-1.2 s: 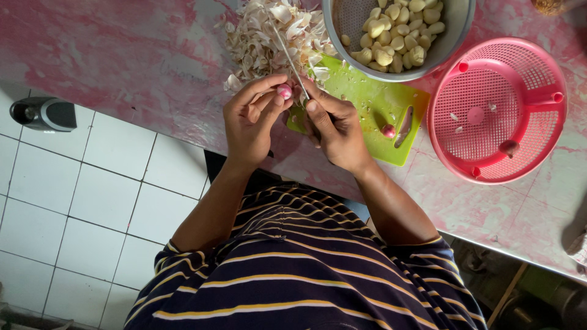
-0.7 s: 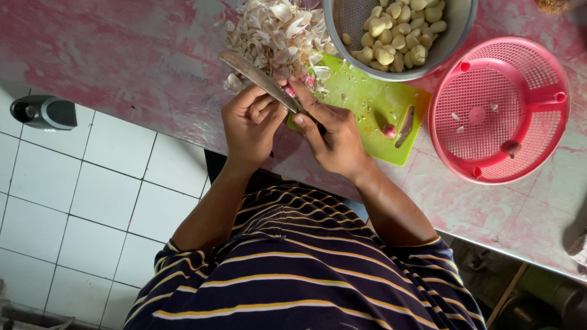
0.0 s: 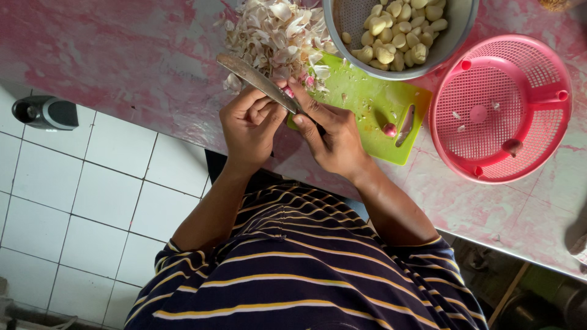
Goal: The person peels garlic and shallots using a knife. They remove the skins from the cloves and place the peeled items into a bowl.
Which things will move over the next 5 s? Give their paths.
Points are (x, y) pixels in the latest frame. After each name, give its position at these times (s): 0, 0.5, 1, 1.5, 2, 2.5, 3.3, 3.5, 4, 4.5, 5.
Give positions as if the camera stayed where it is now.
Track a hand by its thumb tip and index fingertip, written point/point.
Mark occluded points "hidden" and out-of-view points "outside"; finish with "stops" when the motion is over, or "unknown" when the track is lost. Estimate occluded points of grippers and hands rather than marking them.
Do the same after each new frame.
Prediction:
knife with wooden handle: (280, 97) (279, 96) (278, 91) (282, 89) (278, 93) (288, 82) (309, 79) (308, 82) (319, 86) (282, 101) (279, 105)
small pink shallot: (287, 93) (287, 91) (285, 91) (285, 95) (287, 91) (284, 93) (280, 92) (294, 106) (289, 104) (286, 98) (287, 99)
left hand: (285, 105)/(280, 82) (283, 103)/(279, 80) (284, 104)/(280, 84) (282, 103)/(280, 83) (282, 103)/(279, 79) (283, 102)/(279, 81) (279, 98)/(279, 76) (294, 108)/(297, 80) (289, 110)/(277, 58) (287, 108)/(277, 84) (285, 112)/(275, 91)
right hand: (297, 119)/(294, 82) (295, 119)/(298, 83) (296, 116)/(291, 83) (294, 109)/(288, 77) (289, 111)/(290, 68) (299, 106)/(298, 72) (313, 88)/(302, 64) (323, 89)/(298, 100) (333, 87)/(291, 79) (299, 120)/(303, 74) (298, 123)/(292, 89)

